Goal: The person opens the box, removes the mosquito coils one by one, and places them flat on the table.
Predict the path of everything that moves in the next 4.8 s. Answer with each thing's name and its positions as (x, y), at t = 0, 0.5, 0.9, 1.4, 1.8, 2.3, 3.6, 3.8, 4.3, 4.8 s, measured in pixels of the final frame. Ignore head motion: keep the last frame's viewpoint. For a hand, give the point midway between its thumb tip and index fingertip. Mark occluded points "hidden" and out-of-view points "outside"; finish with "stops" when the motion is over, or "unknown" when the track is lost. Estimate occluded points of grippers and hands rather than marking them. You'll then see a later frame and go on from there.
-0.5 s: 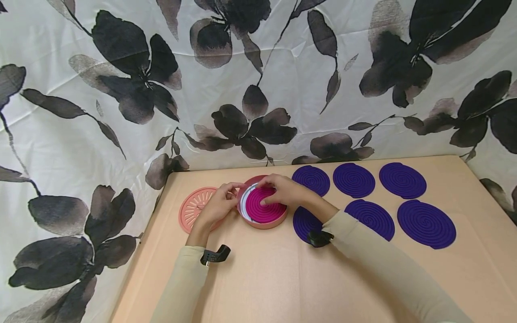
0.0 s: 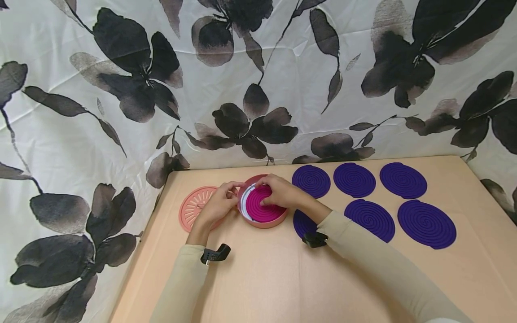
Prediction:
magenta mosquito coil: (266, 203) (265, 204) (262, 207) (265, 205) (264, 204) (263, 205) (295, 202) (301, 205) (306, 218) (315, 240)
left hand: (240, 193) (240, 193) (238, 196) (238, 195) (238, 195) (238, 198) (238, 197) (238, 197) (237, 200) (239, 204)
right hand: (256, 196) (257, 192) (260, 195) (269, 197) (268, 198) (267, 198) (304, 194) (309, 197) (316, 211) (323, 233)

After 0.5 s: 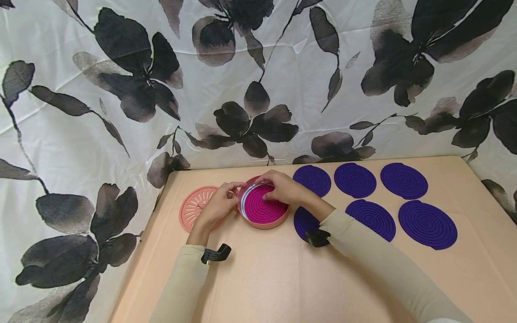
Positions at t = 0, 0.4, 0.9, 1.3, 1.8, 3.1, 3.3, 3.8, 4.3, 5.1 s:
magenta mosquito coil: (266, 204) (263, 207) (266, 204) (265, 203) (264, 204) (296, 201) (302, 204) (307, 217) (317, 239) (318, 266)
left hand: (241, 193) (239, 195) (239, 194) (239, 194) (238, 197) (239, 196) (239, 197) (238, 199) (239, 203) (240, 204)
right hand: (257, 191) (261, 194) (270, 196) (269, 197) (268, 197) (305, 193) (310, 196) (317, 210) (324, 232) (321, 252)

